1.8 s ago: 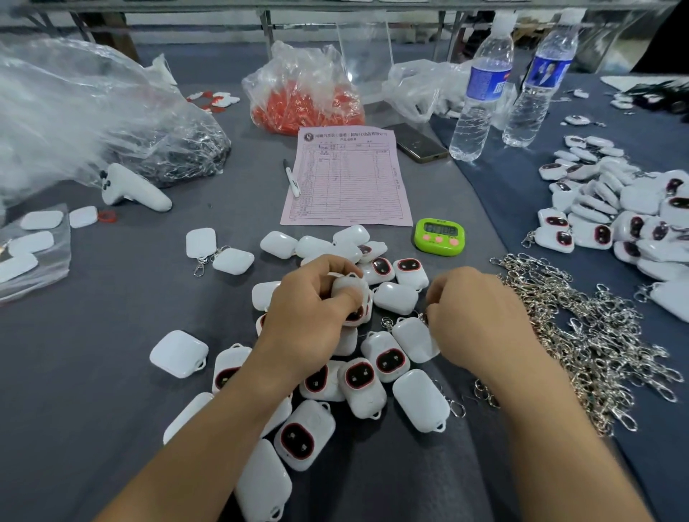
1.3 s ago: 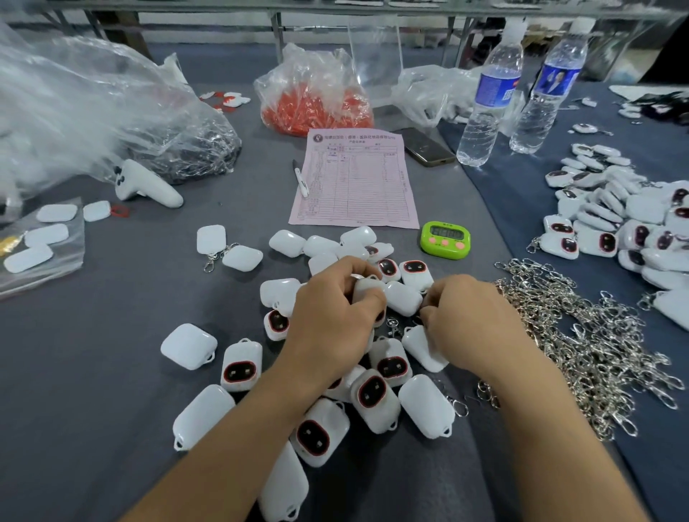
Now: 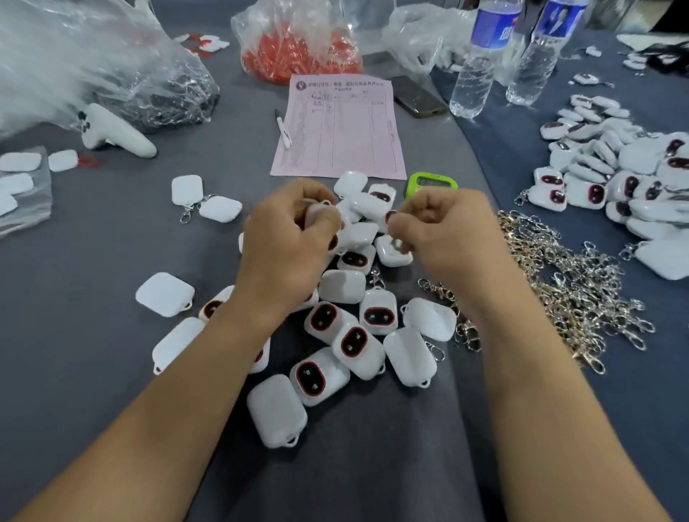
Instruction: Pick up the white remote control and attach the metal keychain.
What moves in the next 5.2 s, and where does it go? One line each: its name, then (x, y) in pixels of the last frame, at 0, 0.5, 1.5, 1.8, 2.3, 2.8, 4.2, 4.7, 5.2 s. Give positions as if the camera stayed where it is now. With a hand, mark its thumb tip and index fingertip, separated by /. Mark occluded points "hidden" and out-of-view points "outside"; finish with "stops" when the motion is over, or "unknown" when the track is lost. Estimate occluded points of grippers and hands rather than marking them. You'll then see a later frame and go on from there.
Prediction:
white remote control: (323, 223) (334, 229) (351, 229) (377, 220) (378, 222) (388, 219) (379, 227) (368, 228) (370, 229)
metal keychain clasp: (393, 231) (362, 230) (356, 213) (326, 223) (347, 231) (355, 228) (349, 235) (345, 249) (341, 247)
left hand: (331, 212)/(336, 206) (355, 223)/(357, 206) (340, 201)/(349, 207) (322, 213)/(327, 214) (344, 227)/(350, 219) (348, 223)/(356, 215) (342, 246)/(347, 243) (344, 248)/(347, 244) (343, 251)/(344, 248)
right hand: (390, 224)/(395, 231) (357, 208)/(354, 220) (328, 237)/(324, 235) (373, 215)/(361, 203) (350, 240)/(350, 230) (357, 229)/(357, 229) (350, 248)/(345, 242) (369, 234)/(364, 212) (377, 227)/(365, 216)

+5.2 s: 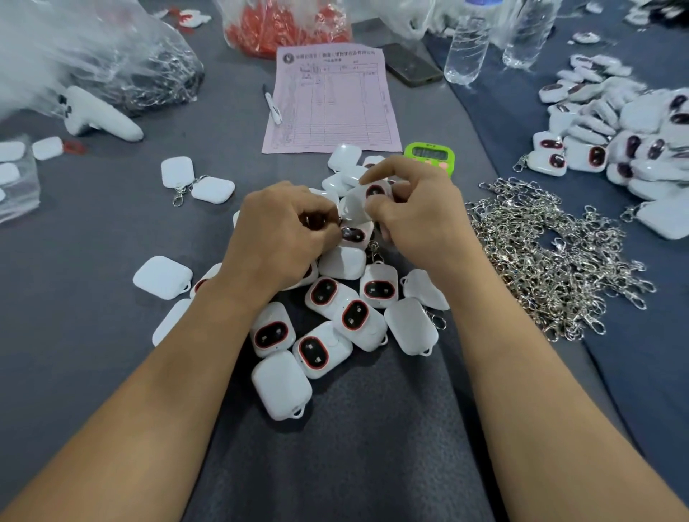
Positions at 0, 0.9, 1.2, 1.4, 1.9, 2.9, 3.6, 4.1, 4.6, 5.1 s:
white remote control: (367, 201) (364, 213) (367, 210) (375, 205) (372, 208) (379, 185) (380, 179) (383, 181) (358, 184) (229, 181)
metal keychain clasp: (338, 222) (346, 234) (347, 223) (351, 211) (351, 220) (348, 195) (357, 199) (357, 211) (336, 199) (217, 211)
left hand: (340, 226)/(341, 223) (343, 232)/(344, 230) (343, 225)/(339, 224) (349, 208)/(347, 197) (354, 221)/(353, 205) (344, 196)/(358, 199) (348, 186)/(359, 193) (359, 189)/(373, 199) (337, 207)/(342, 212) (211, 193)/(217, 206)
right hand: (374, 199)/(361, 187) (367, 205)/(352, 200) (372, 208)/(361, 201) (380, 203)/(372, 196) (375, 201)/(364, 196) (375, 180)/(364, 173) (380, 175)/(371, 164) (382, 175)/(368, 167) (366, 178)/(358, 164) (393, 195)/(376, 187)

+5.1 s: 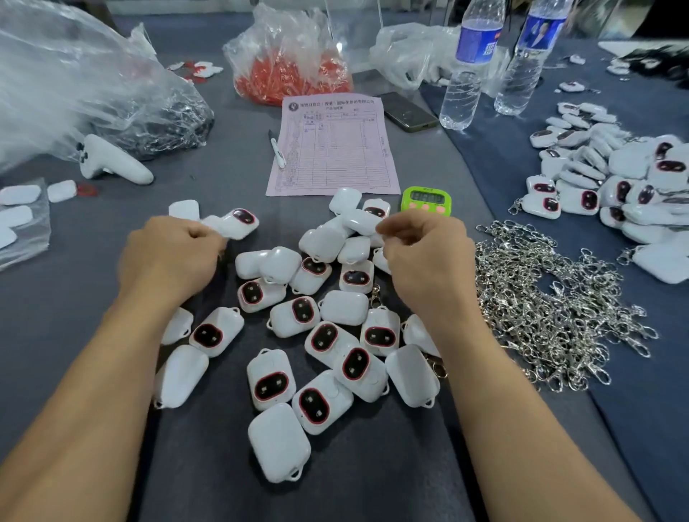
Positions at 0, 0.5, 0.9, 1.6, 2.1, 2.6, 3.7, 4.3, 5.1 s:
white remote control: (234, 224) (225, 237) (218, 247) stops
metal keychain clasp: (221, 254) (199, 256) (180, 258) stops
white remote control: (382, 260) (392, 249) (403, 235) (386, 233) (405, 232) (398, 225) (384, 245) (373, 249) (375, 257)
metal keychain clasp: (376, 296) (376, 296) (378, 296) (367, 258) (351, 251) (365, 252) (356, 266) (348, 272) (350, 275)
left hand: (215, 237)/(220, 248) (238, 210)/(238, 201) (377, 287)/(385, 285) (364, 239)/(367, 243) (353, 231)/(353, 231) (356, 237)/(357, 230) (352, 266)/(360, 257) (360, 275)/(354, 269) (349, 281)/(355, 274)
right hand: (392, 239)/(376, 232) (399, 255)/(388, 241) (403, 233)/(398, 235) (370, 253)/(368, 229) (371, 257)/(379, 241) (368, 246)/(370, 249) (360, 266)/(358, 264) (361, 255)/(367, 245) (368, 260)/(370, 244)

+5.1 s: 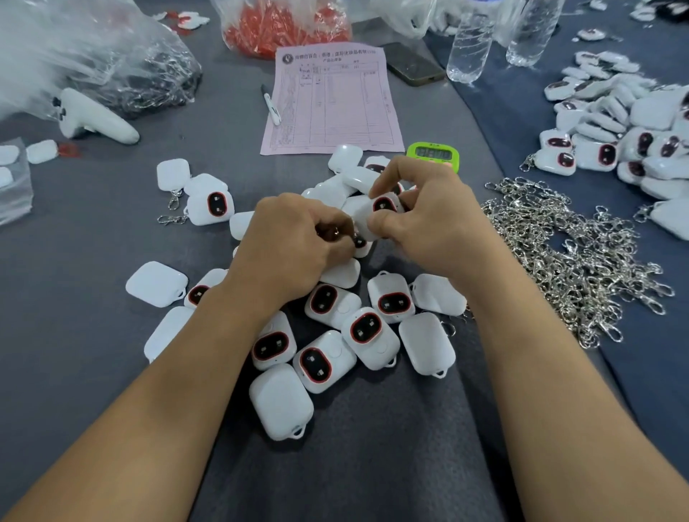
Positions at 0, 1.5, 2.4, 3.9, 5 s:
white remote control: (378, 213) (386, 197) (380, 183) (367, 182) (224, 193)
metal keychain clasp: (351, 235) (359, 195) (354, 203) (346, 211) hidden
left hand: (350, 242)/(357, 234) (353, 191)/(354, 188) (352, 194)/(358, 187) (337, 206)/(323, 234) (185, 190)/(199, 176)
right hand: (370, 218)/(373, 200) (380, 202)/(378, 195) (374, 183)/(374, 169) (361, 175)/(348, 162) (345, 233)/(357, 203)

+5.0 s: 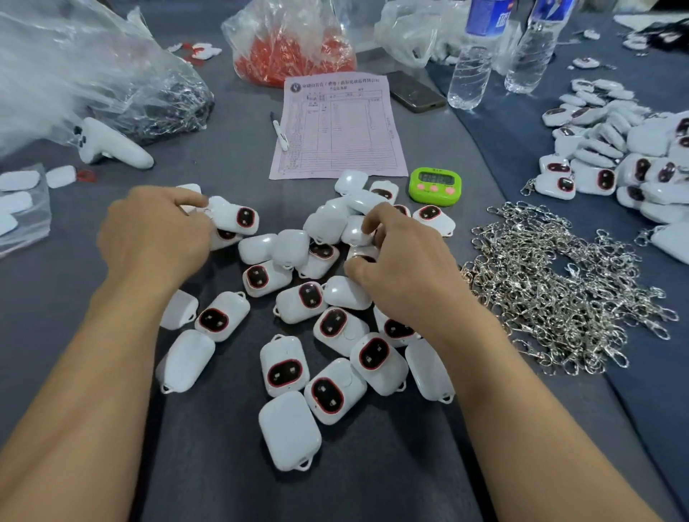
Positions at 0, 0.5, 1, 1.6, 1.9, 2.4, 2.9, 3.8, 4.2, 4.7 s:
white remote control: (363, 257) (391, 237) (431, 218) (460, 245) (452, 250) (455, 251) (415, 237) (406, 230) (399, 233) (400, 236)
metal keychain clasp: hidden hidden (434, 285) (434, 285) (431, 289) (427, 281) (368, 227) (352, 236) (352, 237) (356, 251)
left hand: (197, 216)/(211, 201) (213, 219)/(227, 214) (332, 234)/(334, 246) (353, 230)/(362, 233) (383, 262)/(388, 247) (323, 247)/(333, 239) (366, 246)/(369, 215) (349, 237)/(350, 225) (344, 234)/(351, 221) (352, 248)/(358, 243)
right hand: (351, 257)/(363, 228) (381, 253)/(369, 240) (413, 226)/(410, 219) (455, 258)/(466, 260) (446, 261)/(453, 254) (444, 265)/(454, 252) (375, 233)/(374, 238) (372, 233)/(369, 231) (361, 234)/(356, 231) (367, 236)/(361, 239)

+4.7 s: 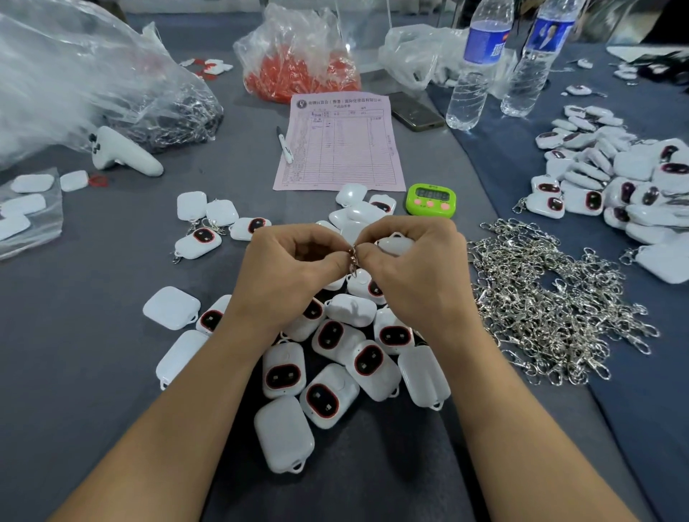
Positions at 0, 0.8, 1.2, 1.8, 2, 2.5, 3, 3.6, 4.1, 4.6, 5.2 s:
white remote control: (394, 246) (389, 251) (415, 243) (390, 233) (381, 247) (378, 254) (371, 263) (379, 252) (379, 255) (384, 240) (387, 238)
metal keychain clasp: (353, 260) (350, 266) (343, 268) (345, 269) (347, 271) (350, 274) (348, 271) (348, 256) (358, 271) (362, 264) (357, 265)
left hand: (349, 257)/(355, 252) (340, 275)/(352, 264) (334, 260)/(335, 260) (342, 263)/(350, 260) (344, 268)/(356, 261) (346, 279)/(361, 274) (347, 281)/(353, 279) (352, 258)/(351, 244) (353, 266)/(358, 258) (359, 245)/(367, 251) (356, 244)/(369, 251)
right hand: (364, 246)/(358, 248) (364, 259)/(352, 262) (398, 220)/(396, 228) (378, 244)/(369, 223) (367, 253)/(371, 237) (368, 252)/(358, 243) (362, 259)/(353, 253) (374, 247)/(367, 244) (373, 251)/(366, 246) (377, 236)/(368, 229) (380, 231)/(369, 226)

